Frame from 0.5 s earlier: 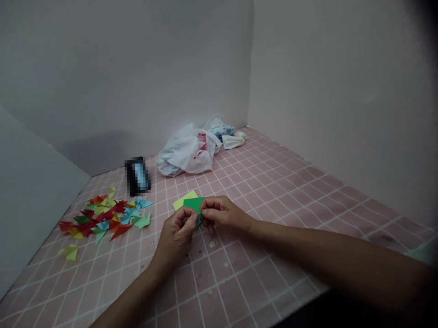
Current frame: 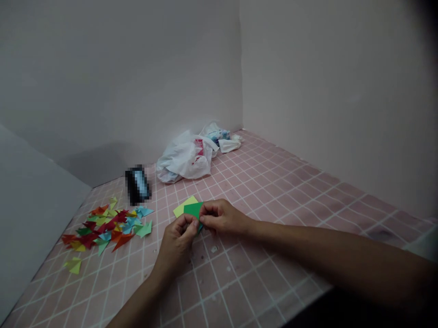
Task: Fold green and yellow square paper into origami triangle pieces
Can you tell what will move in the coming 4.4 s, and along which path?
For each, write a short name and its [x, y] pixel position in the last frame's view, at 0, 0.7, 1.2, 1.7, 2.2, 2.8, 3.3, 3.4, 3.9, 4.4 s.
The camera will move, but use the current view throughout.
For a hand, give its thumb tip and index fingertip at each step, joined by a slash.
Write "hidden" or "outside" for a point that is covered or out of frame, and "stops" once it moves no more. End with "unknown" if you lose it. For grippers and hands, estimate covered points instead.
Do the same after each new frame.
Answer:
left hand: [200, 219]/[198, 229] [200, 220]/[195, 227] [200, 219]/[198, 227] [198, 220]/[195, 228] [194, 217]/[192, 228] [195, 216]/[191, 230] [179, 208]/[183, 220] [192, 214]/[191, 221] [183, 211]/[188, 221] [190, 218]/[189, 221]
right hand: [201, 221]/[203, 225] [200, 226]/[200, 225] [200, 220]/[203, 223] [200, 214]/[205, 219] [195, 214]/[206, 220] [196, 216]/[204, 221] [200, 208]/[208, 215] [199, 210]/[207, 217] [196, 218]/[206, 223] [197, 209]/[202, 218]

